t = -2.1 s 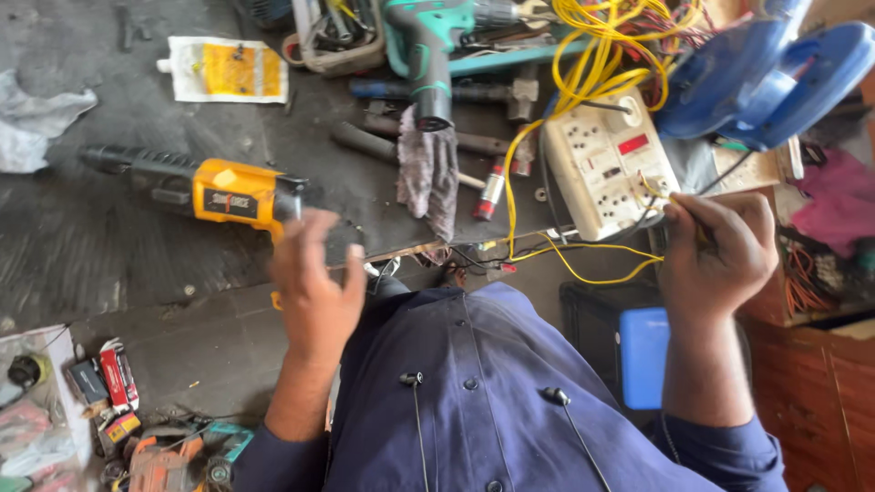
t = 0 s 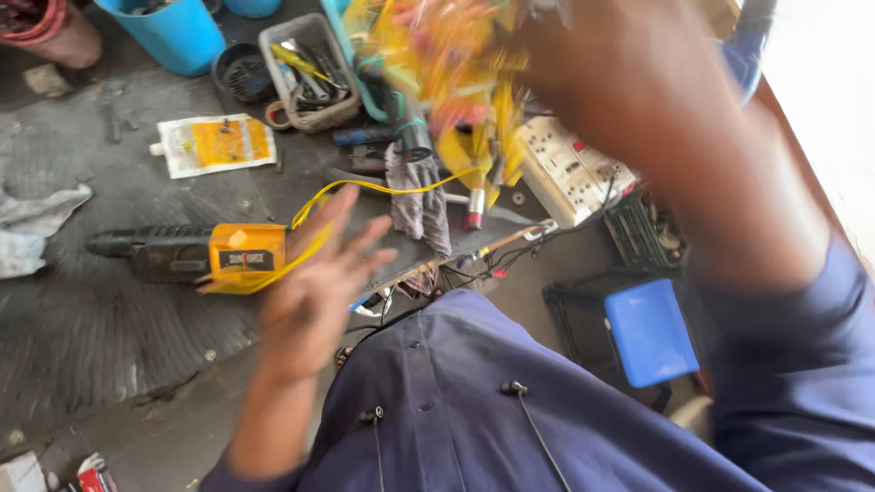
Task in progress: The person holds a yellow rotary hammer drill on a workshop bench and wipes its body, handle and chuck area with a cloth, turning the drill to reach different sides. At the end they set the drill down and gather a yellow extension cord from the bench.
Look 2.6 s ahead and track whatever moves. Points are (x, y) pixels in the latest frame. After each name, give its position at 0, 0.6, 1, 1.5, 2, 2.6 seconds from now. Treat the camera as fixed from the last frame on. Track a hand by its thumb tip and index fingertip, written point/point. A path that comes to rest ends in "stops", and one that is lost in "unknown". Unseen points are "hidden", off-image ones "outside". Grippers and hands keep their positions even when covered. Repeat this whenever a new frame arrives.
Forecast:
tangled bundle of yellow and red wires: hidden (402, 159) (401, 164) (627, 309) (560, 483) outside
blue plastic table fan: (745, 48) (706, 80) (640, 72) (582, 227) hidden hidden
left hand: (325, 275)/(330, 213) (401, 196)/(384, 175) (408, 186)/(396, 173) (601, 408)/(594, 273) outside outside

